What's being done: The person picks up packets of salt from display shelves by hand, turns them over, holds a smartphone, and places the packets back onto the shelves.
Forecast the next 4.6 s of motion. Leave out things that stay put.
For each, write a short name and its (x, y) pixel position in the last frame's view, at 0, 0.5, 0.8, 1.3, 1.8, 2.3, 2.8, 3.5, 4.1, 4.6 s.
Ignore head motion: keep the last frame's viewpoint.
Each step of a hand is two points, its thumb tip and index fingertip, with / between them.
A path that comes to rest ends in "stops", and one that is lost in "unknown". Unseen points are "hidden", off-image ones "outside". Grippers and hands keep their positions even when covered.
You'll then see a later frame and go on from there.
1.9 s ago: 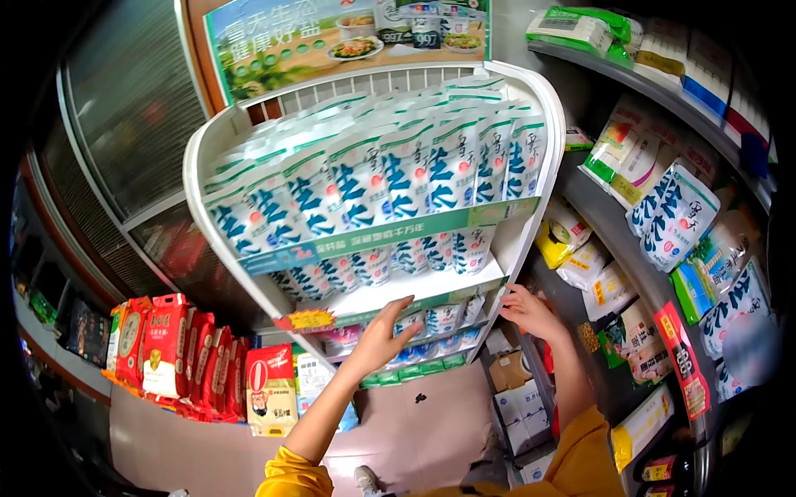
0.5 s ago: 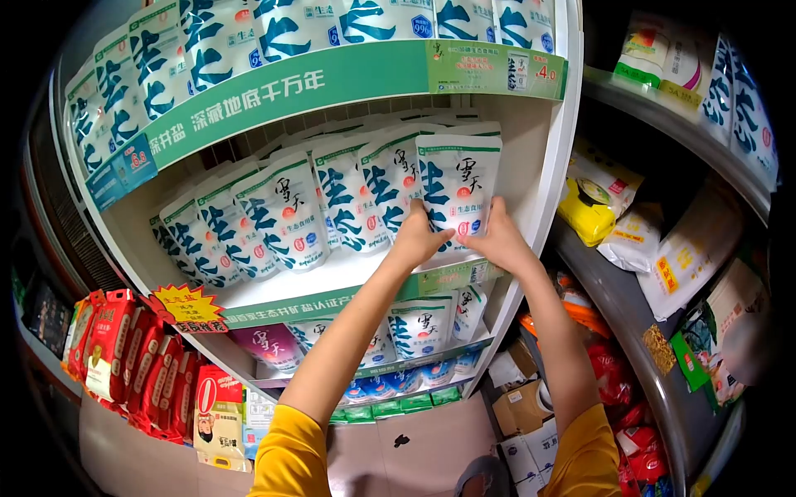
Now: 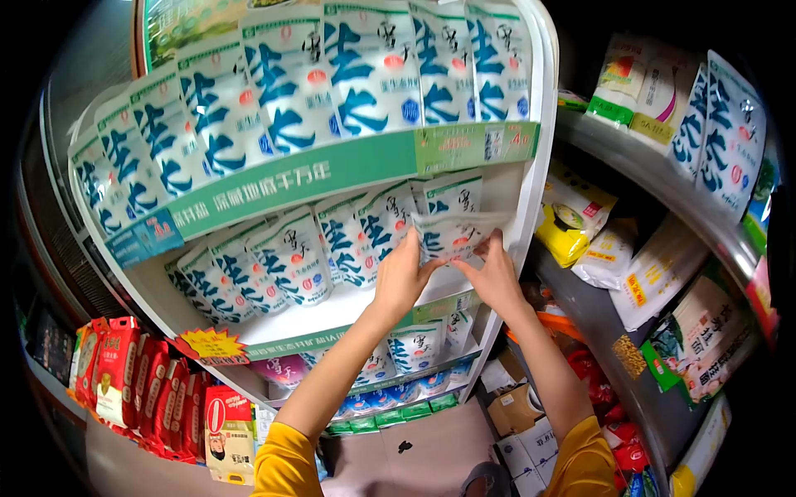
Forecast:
white and teal salt packet: (458, 234) (591, 177) hidden hidden hidden hidden hidden hidden hidden hidden
left hand: (445, 263)/(420, 238) (575, 242)/(535, 168) unknown
right hand: (458, 263)/(483, 235) (611, 254)/(648, 216) unknown

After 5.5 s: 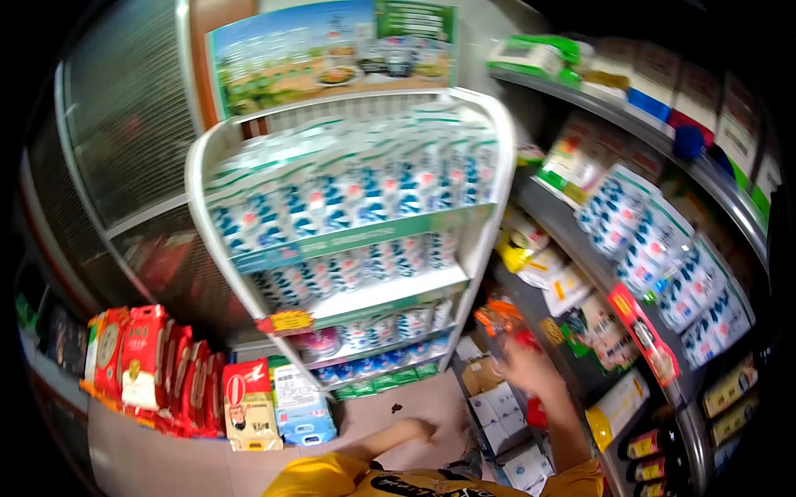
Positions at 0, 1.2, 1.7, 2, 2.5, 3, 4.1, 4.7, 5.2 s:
white and teal salt packet: hidden (344, 268) (344, 268) (344, 268) (344, 268) (345, 267) (417, 295) (588, 279) (687, 332)
left hand: (456, 437)/(455, 424) (462, 359)/(449, 348) (348, 332)/(337, 308) (339, 298)/(325, 283) (341, 286)/(321, 270) (340, 284)/(326, 274) (400, 300)/(389, 298) (573, 278)/(575, 270) (666, 349)/(673, 327)
right hand: (498, 367)/(509, 350) (450, 327)/(446, 315) (369, 309)/(374, 283) (363, 295)/(368, 276) (358, 282)/(365, 264) (352, 286)/(360, 271) (422, 328)/(431, 300) (552, 349)/(564, 327) (649, 375)/(652, 364)

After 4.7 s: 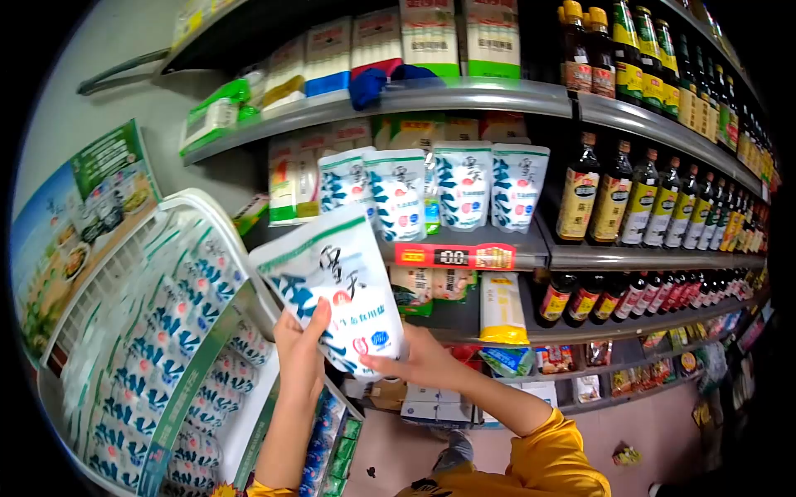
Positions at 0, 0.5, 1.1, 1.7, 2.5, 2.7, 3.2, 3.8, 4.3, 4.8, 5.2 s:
white and teal salt packet: (333, 292) (477, 229) (477, 205) (462, 180) (459, 184) (458, 191) (457, 190) (458, 191) (437, 192) (434, 191) (431, 197)
left hand: (323, 301)/(323, 290) (471, 259)/(463, 237) (480, 234)/(468, 217) (460, 201)/(446, 184) (458, 203)/(441, 186) (457, 210)/(440, 194) (450, 226)/(439, 210) (432, 233)/(417, 216) (424, 227)/(414, 218) (407, 228)/(400, 219) (413, 241)/(398, 224)
right hand: (366, 362)/(364, 334) (480, 288)/(475, 277) (502, 269)/(499, 244) (473, 229)/(481, 214) (469, 224)/(477, 209) (470, 231)/(477, 214) (468, 223)/(472, 217) (461, 229)/(468, 213) (444, 231)/(450, 215) (438, 228)/(446, 214) (445, 224)/(452, 208)

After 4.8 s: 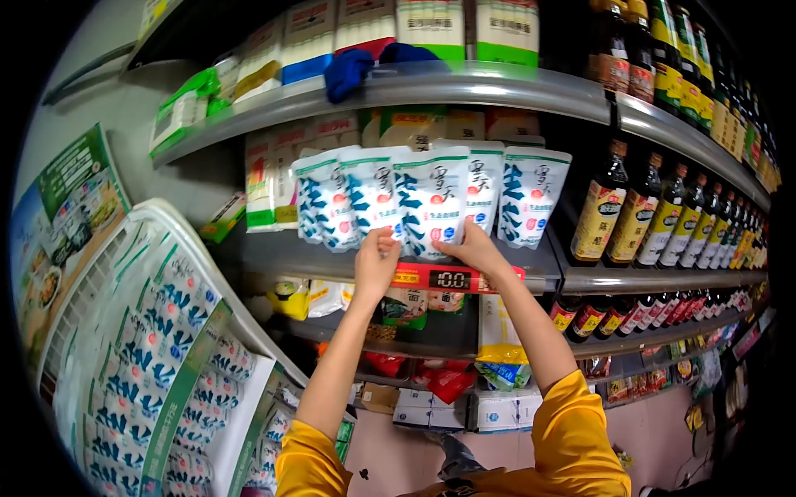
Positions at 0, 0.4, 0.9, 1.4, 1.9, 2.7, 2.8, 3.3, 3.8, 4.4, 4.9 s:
white and teal salt packet: hidden hidden (183, 481) (183, 481) (183, 481) (177, 466) (177, 465) (187, 462) (202, 468) (202, 440) (502, 298)
left hand: (398, 244)/(390, 233) (406, 261)/(388, 240) (267, 377)/(242, 350) (212, 478)/(193, 466) (230, 489)/(208, 489) (199, 472)/(184, 486) (197, 472)/(183, 486) (202, 475)/(190, 481) (226, 477)/(200, 478) (234, 453)/(190, 419) (451, 307)/(410, 260)
right hand: (436, 245)/(445, 226) (444, 239)/(452, 219) (366, 218)/(390, 174) (139, 412)/(112, 390) (222, 464)/(208, 456) (202, 466)/(185, 446) (201, 467)/(184, 445) (212, 472)/(198, 461) (234, 471)/(224, 459) (255, 451)/(246, 423) (490, 338)/(481, 293)

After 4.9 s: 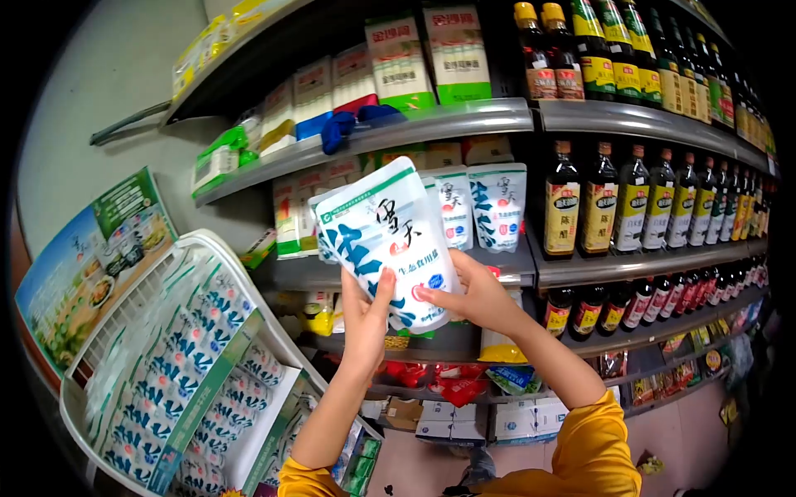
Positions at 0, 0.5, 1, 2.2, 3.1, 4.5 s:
white and teal salt packet: (389, 246) (465, 226) (467, 197) (462, 216) (453, 215) (436, 234)
left hand: (388, 271)/(369, 248) (459, 245)/(448, 225) (457, 232)/(444, 214) (452, 254)/(441, 234) (449, 263)/(431, 240) (252, 379)/(247, 373)
right hand: (422, 295)/(423, 269) (474, 278)/(485, 253) (476, 242)/(486, 224) (473, 255)/(485, 242) (464, 251)/(478, 235) (226, 385)/(220, 372)

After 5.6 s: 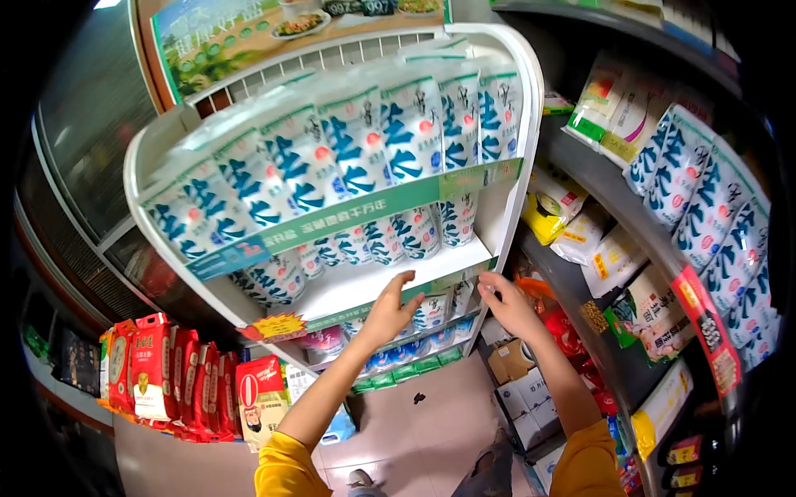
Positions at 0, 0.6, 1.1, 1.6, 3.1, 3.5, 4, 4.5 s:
white and teal salt packet: (458, 219) (458, 219) (459, 216) (459, 235) hidden hidden hidden hidden
left hand: (422, 297)/(411, 275) (447, 238)/(431, 223) (453, 231)/(443, 219) (442, 243)/(435, 236) (751, 363)/(749, 352) unknown
right hand: (480, 292)/(482, 278) (472, 233)/(484, 210) (458, 237)/(472, 212) (458, 252)/(476, 234) unknown

